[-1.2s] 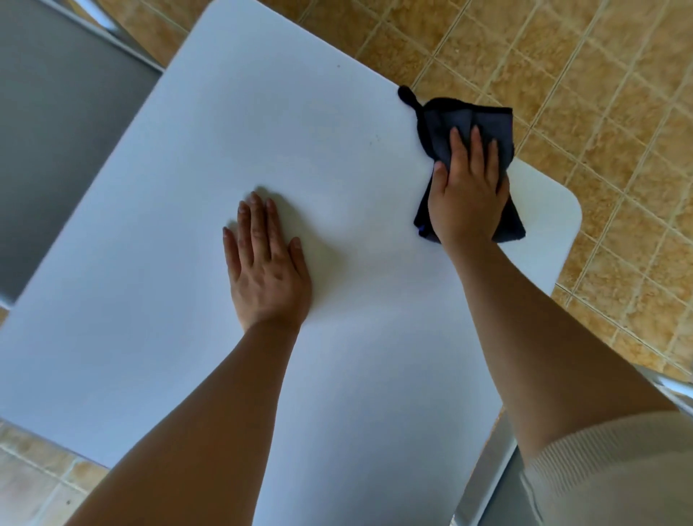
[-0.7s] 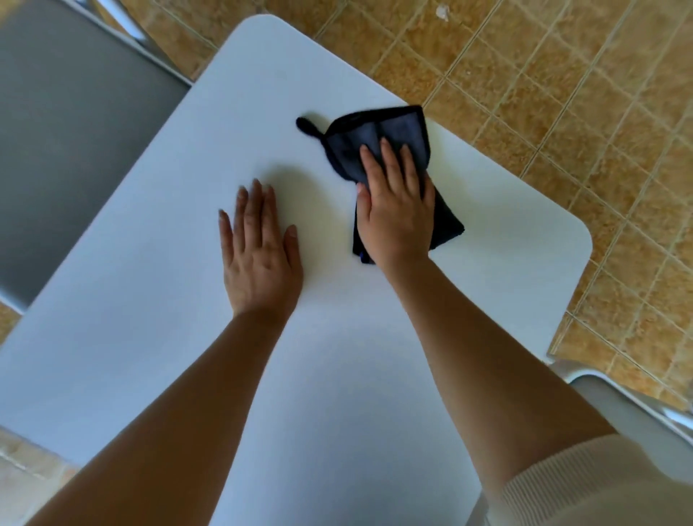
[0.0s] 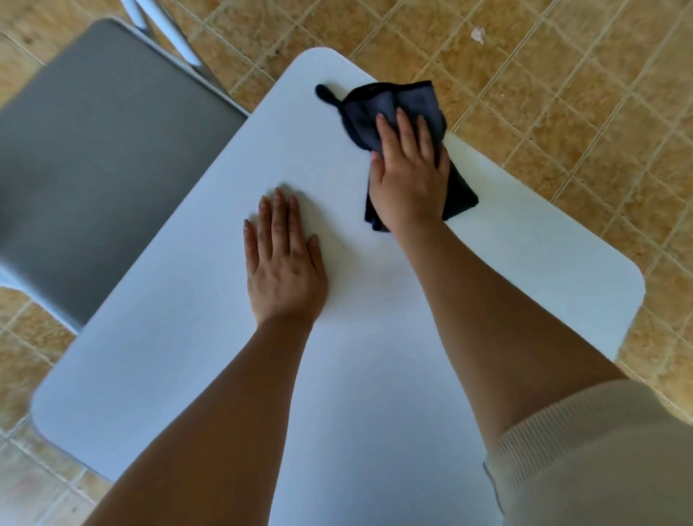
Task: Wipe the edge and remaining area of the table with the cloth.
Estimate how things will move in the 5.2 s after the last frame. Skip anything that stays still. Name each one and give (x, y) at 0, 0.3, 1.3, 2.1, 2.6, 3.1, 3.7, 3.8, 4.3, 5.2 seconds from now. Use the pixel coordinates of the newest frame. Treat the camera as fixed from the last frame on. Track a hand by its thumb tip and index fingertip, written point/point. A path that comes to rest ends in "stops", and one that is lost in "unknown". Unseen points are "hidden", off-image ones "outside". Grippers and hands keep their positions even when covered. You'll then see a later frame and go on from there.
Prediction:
dark gray cleaning cloth: (408, 155) (414, 202) (402, 226) (471, 321) (425, 399) (463, 313) (452, 516) (473, 490) outside (456, 400)
left hand: (306, 235)/(279, 197) (306, 235)/(280, 198) (295, 251)/(272, 215) (286, 364)/(254, 328) (283, 365)/(253, 328) (283, 366)/(254, 329) (310, 514)/(285, 467) (309, 519)/(285, 471) (304, 519)/(282, 476) (302, 509)/(281, 473)
right hand: (378, 155)/(385, 123) (392, 201)/(394, 171) (372, 231)/(378, 197) (438, 311)/(454, 280) (398, 407)/(399, 367) (429, 318)/(442, 285) (429, 511)/(440, 470) (446, 484)/(462, 449) outside/(453, 510) (425, 399)/(437, 362)

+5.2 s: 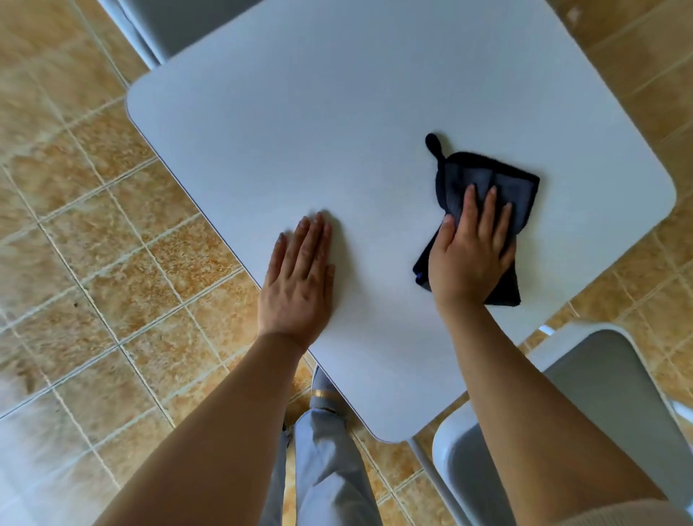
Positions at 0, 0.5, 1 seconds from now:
dark gray cleaning cloth: (479, 228) (330, 217) (350, 296)
left hand: (321, 261)/(316, 222) (264, 250)/(242, 214) (331, 302)/(311, 256)
right hand: (451, 219)/(472, 193) (304, 231)/(306, 197) (370, 311)/(376, 271)

